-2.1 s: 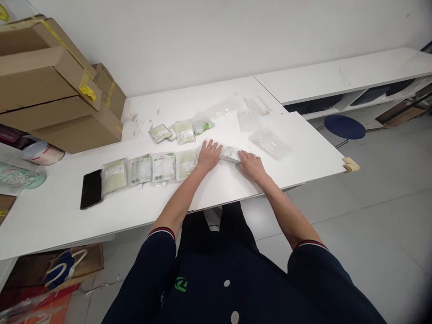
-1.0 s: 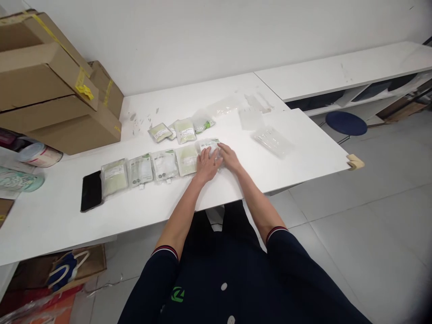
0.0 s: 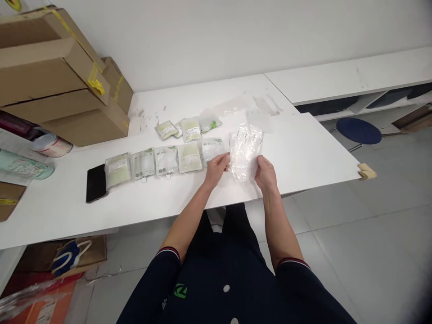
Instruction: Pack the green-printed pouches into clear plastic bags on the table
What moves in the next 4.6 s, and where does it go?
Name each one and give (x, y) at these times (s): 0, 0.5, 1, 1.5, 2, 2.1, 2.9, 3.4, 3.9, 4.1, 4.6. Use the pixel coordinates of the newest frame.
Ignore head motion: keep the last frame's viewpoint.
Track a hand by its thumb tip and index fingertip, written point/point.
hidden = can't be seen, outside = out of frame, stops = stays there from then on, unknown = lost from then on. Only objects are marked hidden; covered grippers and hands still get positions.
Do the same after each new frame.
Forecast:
clear plastic bag: (244, 153) (232, 159) (248, 156) (254, 166) (271, 169) (267, 161) (253, 158) (256, 165) (253, 158) (252, 154) (252, 151)
pale green labelled pouch: (191, 130) (191, 130) (191, 130) (191, 130) (191, 130) (191, 130) (191, 124) (257, 148) (259, 181) (256, 177) (254, 173)
left hand: (229, 156)/(230, 154) (235, 170)/(232, 156) (218, 159)/(218, 155) (258, 180)/(245, 173) (245, 166)/(247, 169) (234, 143)/(237, 144) (195, 136)/(189, 132) (239, 161)/(242, 151) (250, 197)/(247, 179) (249, 191)/(247, 181) (241, 183)/(246, 181)
right hand: (260, 155)/(256, 162) (234, 162)/(238, 159) (272, 159)/(273, 162) (271, 164)/(271, 165) (293, 174)/(294, 175) (293, 174)/(297, 176) (265, 183)/(263, 191) (281, 186)/(276, 191) (276, 185)/(276, 177) (273, 185)/(272, 177) (262, 188)/(261, 173)

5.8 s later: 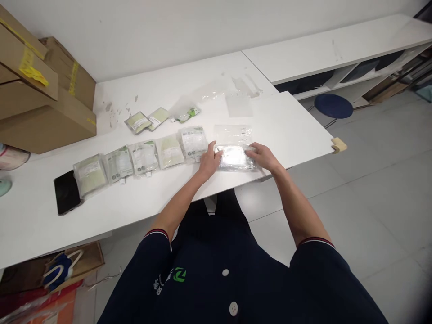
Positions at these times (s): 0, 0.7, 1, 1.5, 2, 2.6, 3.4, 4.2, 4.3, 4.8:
clear plastic bag: (234, 148) (232, 148) (233, 148) (230, 147) (232, 150) (236, 151) (231, 157) (221, 139) stops
pale green labelled pouch: (234, 157) (234, 160) (237, 156) (231, 147) (234, 149) (236, 151) (231, 158) (221, 141) stops
clear plastic bag: (239, 105) (239, 105) (239, 105) (239, 105) (239, 105) (239, 105) (239, 105) (239, 105) (236, 104) (246, 88)
left hand: (221, 153)/(219, 147) (218, 157)/(218, 163) (217, 155)/(220, 159) (220, 151)/(211, 140) (222, 160)/(226, 153) (241, 136)/(231, 143) (229, 145)/(228, 138) (219, 141)/(217, 138) stops
right hand: (247, 153)/(248, 154) (251, 168)/(243, 158) (255, 160)/(252, 159) (242, 142)/(246, 143) (244, 140)/(249, 147) (251, 139)/(252, 139) (241, 145)/(241, 145) (221, 120)/(224, 118) (225, 114)/(231, 110) (255, 97)/(253, 106)

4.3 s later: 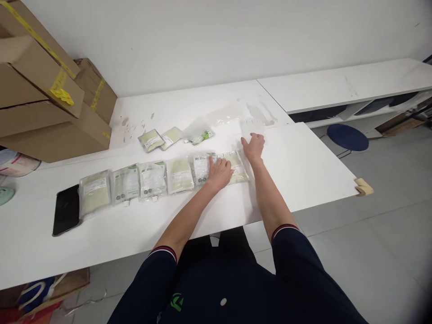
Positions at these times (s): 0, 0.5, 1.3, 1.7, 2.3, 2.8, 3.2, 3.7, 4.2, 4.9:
clear plastic bag: (252, 131) (264, 118) (268, 173) (276, 196) (283, 192) (289, 162) (277, 169) (282, 173) stops
pale green labelled pouch: (151, 140) (151, 140) (151, 140) (151, 140) (151, 140) (151, 140) (190, 155) (270, 184) (294, 204) (291, 204)
left hand: (233, 170)/(230, 166) (233, 169)/(232, 164) (260, 177)/(254, 178) (278, 211)/(269, 185) (257, 199)/(255, 197) (189, 136)/(187, 129) unknown
right hand: (241, 141)/(247, 137) (275, 130)/(273, 139) (278, 190)/(274, 184) (292, 206)/(292, 205) (312, 210)/(305, 207) (303, 195)/(306, 198) (293, 194)/(291, 201) (291, 205)/(288, 210) (292, 219)/(291, 215) (293, 212)/(290, 215)

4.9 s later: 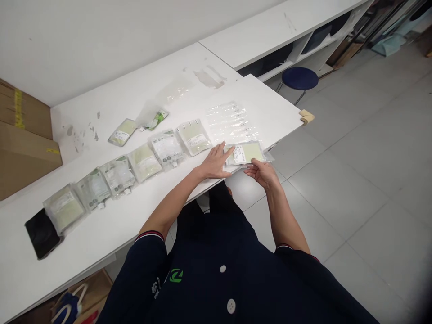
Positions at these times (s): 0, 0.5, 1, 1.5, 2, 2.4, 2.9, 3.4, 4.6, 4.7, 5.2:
clear plastic bag: (235, 131) (233, 134) (236, 137) (236, 132) (235, 131) (239, 135) (240, 137) (244, 138) (216, 152) (216, 153) (215, 149)
pale green labelled pouch: (244, 153) (242, 155) (250, 158) (237, 145) (237, 142) (240, 145) (240, 136) (245, 138) (216, 153) (216, 154) (215, 150)
left hand: (232, 175)/(236, 148) (232, 171)/(235, 159) (232, 165)/(237, 158) (225, 134)/(222, 140) (224, 140)/(222, 128) (231, 150)/(229, 144) (224, 135)/(222, 139) (225, 141)/(229, 133) (218, 141)/(220, 128) (216, 141)/(217, 129) (212, 135)/(211, 135)
right hand: (250, 159)/(248, 163) (251, 156)/(250, 162) (264, 165)/(266, 161) (252, 140)/(255, 143) (246, 147)/(246, 131) (263, 149)/(250, 146) (255, 130)/(257, 134) (255, 136)/(260, 137) (230, 141)/(229, 129) (227, 142)/(227, 133) (225, 129)/(227, 133)

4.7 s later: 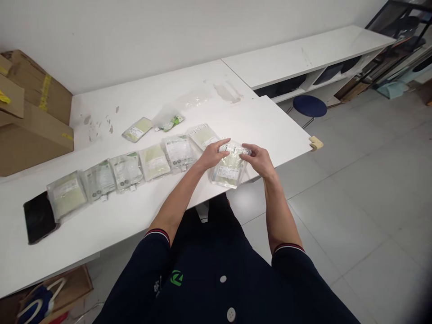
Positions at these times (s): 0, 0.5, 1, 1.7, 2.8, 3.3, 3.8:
clear plastic bag: (229, 164) (229, 160) (225, 134) stops
pale green labelled pouch: (229, 165) (229, 161) (225, 134) stops
clear plastic bag: (167, 117) (167, 117) (167, 117) hidden (226, 161) (213, 165) (211, 169)
left hand: (230, 152)/(232, 140) (227, 145)/(225, 146) (181, 135)/(184, 140) unknown
right hand: (240, 155)/(241, 146) (239, 142)/(240, 146) (224, 120)/(228, 120) (240, 104)/(238, 107) (226, 181)/(226, 186) (214, 185)/(217, 196) (226, 183)/(225, 198)

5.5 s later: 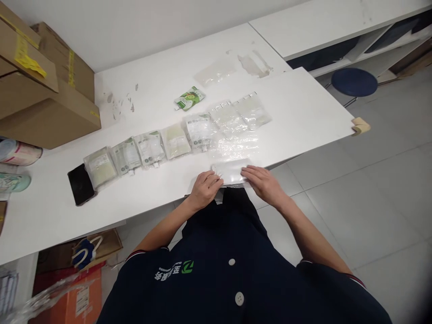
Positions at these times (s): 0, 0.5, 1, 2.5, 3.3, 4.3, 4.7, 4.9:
clear plastic bag: (234, 153) (240, 144) (246, 149) (250, 136) (236, 148) (235, 152) (265, 125) (277, 114)
pale green pouch with silver back: (230, 173) (238, 154) (242, 159) (255, 137) (241, 146) (234, 148) (266, 118) (276, 109)
left hand: (220, 185)/(225, 182) (220, 143)/(219, 138) (229, 146)/(228, 142) (251, 136)/(246, 119) (236, 131)/(241, 122) (231, 132)/(232, 128) (204, 114)/(205, 119) (184, 108)/(183, 109)
right hand: (248, 180)/(238, 173) (248, 148)/(251, 153) (246, 168)/(248, 151) (257, 128)/(263, 129) (255, 128)/(250, 122) (251, 129)/(251, 137) unknown

